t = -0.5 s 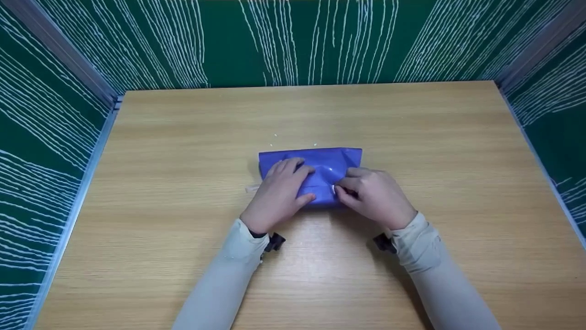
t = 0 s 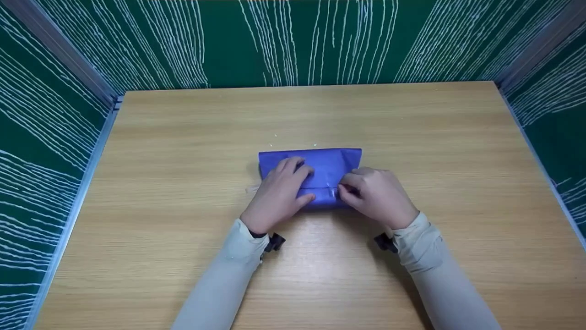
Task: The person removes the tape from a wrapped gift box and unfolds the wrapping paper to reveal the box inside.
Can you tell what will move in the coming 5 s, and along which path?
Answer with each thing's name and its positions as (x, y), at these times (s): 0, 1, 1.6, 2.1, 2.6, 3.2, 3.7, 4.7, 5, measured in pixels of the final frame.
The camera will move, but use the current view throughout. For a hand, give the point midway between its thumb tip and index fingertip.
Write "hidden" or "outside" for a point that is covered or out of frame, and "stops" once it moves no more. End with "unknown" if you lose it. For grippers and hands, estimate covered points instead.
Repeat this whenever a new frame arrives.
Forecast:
left hand: (327, 183) (326, 182) (328, 180) (330, 190) (314, 169) (319, 172) (325, 163) (285, 178) (290, 192)
right hand: (355, 187) (363, 190) (366, 170) (350, 177) (347, 180) (347, 179) (347, 180) (361, 182) (360, 193)

